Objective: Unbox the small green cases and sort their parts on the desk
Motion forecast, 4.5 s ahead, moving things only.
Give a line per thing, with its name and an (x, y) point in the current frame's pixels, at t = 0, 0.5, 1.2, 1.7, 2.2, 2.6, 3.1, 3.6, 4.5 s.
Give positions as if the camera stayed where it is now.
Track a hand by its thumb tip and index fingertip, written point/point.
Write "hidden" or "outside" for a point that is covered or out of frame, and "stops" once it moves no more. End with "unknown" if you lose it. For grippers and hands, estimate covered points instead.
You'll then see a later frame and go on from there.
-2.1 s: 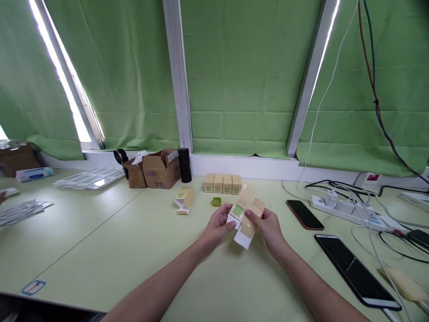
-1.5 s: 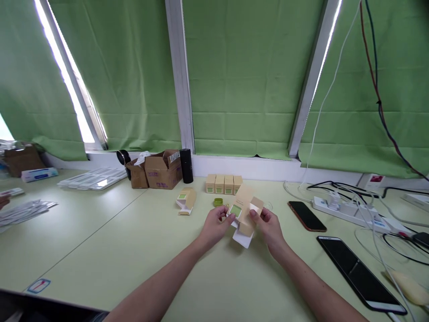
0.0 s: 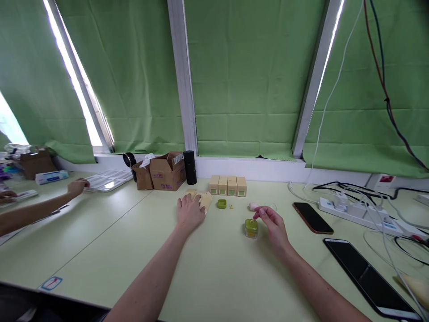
green case lid: (251, 225) (251, 225) (251, 224) (250, 213) (255, 209) (252, 211) (247, 216) (243, 220) (232, 210)
clear plastic case base: (251, 233) (251, 233) (251, 232) (251, 220) (256, 216) (255, 218) (253, 215) (249, 219) (250, 218)
left hand: (202, 207)/(200, 198) (204, 206)/(200, 197) (221, 212)/(226, 204) (236, 210)/(241, 206) (232, 219)/(238, 216) (235, 212)/(238, 212) (240, 216)/(240, 212) (238, 215)/(238, 218) (230, 203)/(226, 208)
right hand: (261, 208)/(255, 212) (255, 212)/(254, 211) (254, 236)/(253, 224) (257, 216)/(249, 212) (264, 211)/(256, 211) (260, 215)/(256, 206) (249, 224)/(254, 207) (242, 229)/(245, 215) (248, 227)/(249, 210)

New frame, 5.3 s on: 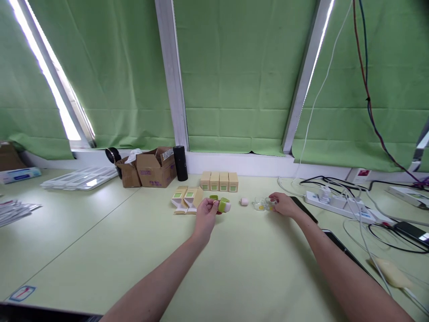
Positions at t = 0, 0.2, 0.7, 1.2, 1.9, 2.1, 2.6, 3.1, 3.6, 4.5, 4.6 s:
green case lid: (223, 206) (222, 206) (223, 206) (223, 207) (227, 215) (229, 213) (238, 208) (240, 207) (231, 212) stops
pale pink insert: (228, 207) (227, 208) (228, 207) (229, 208) (233, 215) (236, 213) (244, 209) (246, 208) (238, 215) stops
left hand: (220, 199)/(216, 205) (221, 199)/(217, 205) (220, 199)/(217, 205) (223, 203)/(219, 209) (227, 213)/(223, 216) (228, 209)/(226, 214) (222, 203)/(220, 205) (225, 208)/(225, 203) (237, 218)/(236, 206) (234, 214)/(240, 212) (234, 214)/(241, 212)
right hand: (274, 209)/(268, 198) (268, 209)/(263, 195) (262, 205)/(258, 196) (260, 193)/(258, 184) (240, 219)/(229, 213) (239, 218)/(234, 210) (243, 208)/(242, 205) (244, 208)/(244, 204) (239, 219)/(235, 210) stops

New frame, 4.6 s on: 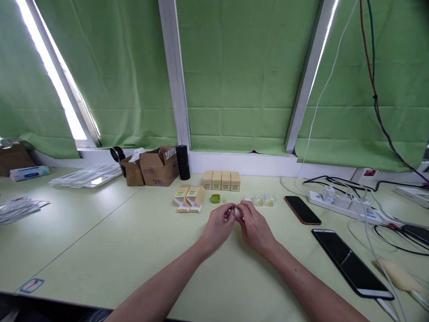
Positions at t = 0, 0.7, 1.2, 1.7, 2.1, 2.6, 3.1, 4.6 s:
green case lid: (233, 212) (235, 212) (235, 210) (233, 207) (229, 204) (224, 200) (217, 196) (219, 198)
pale pink insert: (238, 213) (241, 211) (241, 210) (252, 202) (252, 201) (253, 192) (235, 196) (237, 199)
left hand: (236, 212)/(243, 211) (240, 216)/(239, 207) (240, 214)/(239, 207) (235, 210)/(231, 201) (231, 206)/(227, 198) (225, 202)/(220, 195) (218, 198)/(213, 191) (220, 200)/(216, 192)
right hand: (241, 216)/(235, 208) (241, 214)/(239, 210) (240, 210)/(239, 208) (258, 199)/(251, 200) (258, 199)/(251, 201) (249, 192)/(252, 184) (240, 201)/(233, 191) (252, 201)/(247, 200)

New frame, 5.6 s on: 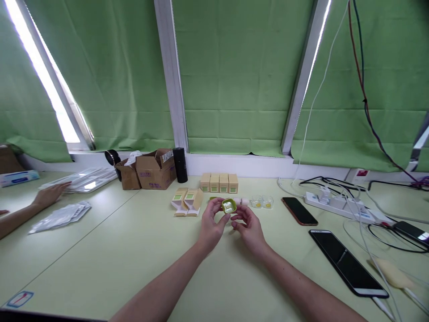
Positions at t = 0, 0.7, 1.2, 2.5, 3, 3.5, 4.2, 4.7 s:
green case lid: (229, 207) (237, 212) (238, 214) (241, 216) (240, 216) stops
small yellow-green loop: hidden hidden (245, 216) (234, 215) (233, 215) (233, 217) hidden hidden
left hand: (231, 213)/(224, 202) (237, 222)/(231, 212) (237, 218)/(233, 209) (232, 218)/(234, 214) (231, 216)/(233, 216) (231, 217)/(234, 218) (231, 218)/(231, 205) (236, 221)/(237, 208)
right hand: (232, 222)/(234, 209) (239, 222)/(241, 207) (239, 222)/(241, 208) (238, 223)/(239, 209) (237, 223)/(236, 210) (236, 224)/(235, 210) (241, 218)/(241, 202) (243, 221)/(236, 207)

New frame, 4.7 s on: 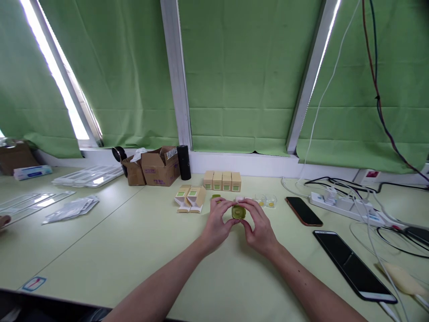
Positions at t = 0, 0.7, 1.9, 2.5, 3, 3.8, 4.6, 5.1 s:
green case lid: (239, 212) (239, 216) (239, 214) (238, 213) (233, 208) (215, 196) stops
small yellow-green loop: hidden hidden hidden hidden (239, 213) (229, 200) stops
left hand: (238, 218)/(239, 205) (236, 220)/(242, 208) (237, 218)/(241, 206) (236, 217)/(240, 205) (231, 214)/(233, 202) (218, 201)/(212, 191) stops
right hand: (245, 219)/(238, 204) (246, 216)/(237, 215) (246, 214)/(241, 218) (245, 214)/(241, 218) (244, 214)/(240, 218) (235, 199)/(231, 202) (228, 202)/(226, 205) (229, 200)/(226, 203)

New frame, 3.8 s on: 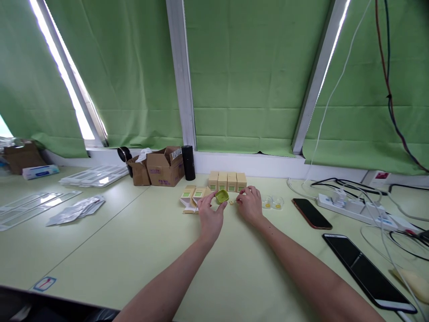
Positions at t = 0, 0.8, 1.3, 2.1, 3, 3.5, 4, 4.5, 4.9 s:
green case lid: (222, 197) (223, 197) (222, 196) (226, 198) (216, 184) (216, 193) (219, 198) (218, 198) hidden
left hand: (224, 202)/(218, 192) (226, 202)/(219, 192) (223, 201)/(217, 191) (222, 196)/(224, 202) (218, 187)/(215, 193) (213, 194)/(215, 199) (218, 200)/(217, 204) (219, 203)/(219, 195) (228, 204)/(230, 193)
right hand: (241, 200)/(237, 202) (234, 202)/(231, 206) (235, 201)/(232, 203) (239, 237)/(236, 238) (240, 238)/(233, 237) stops

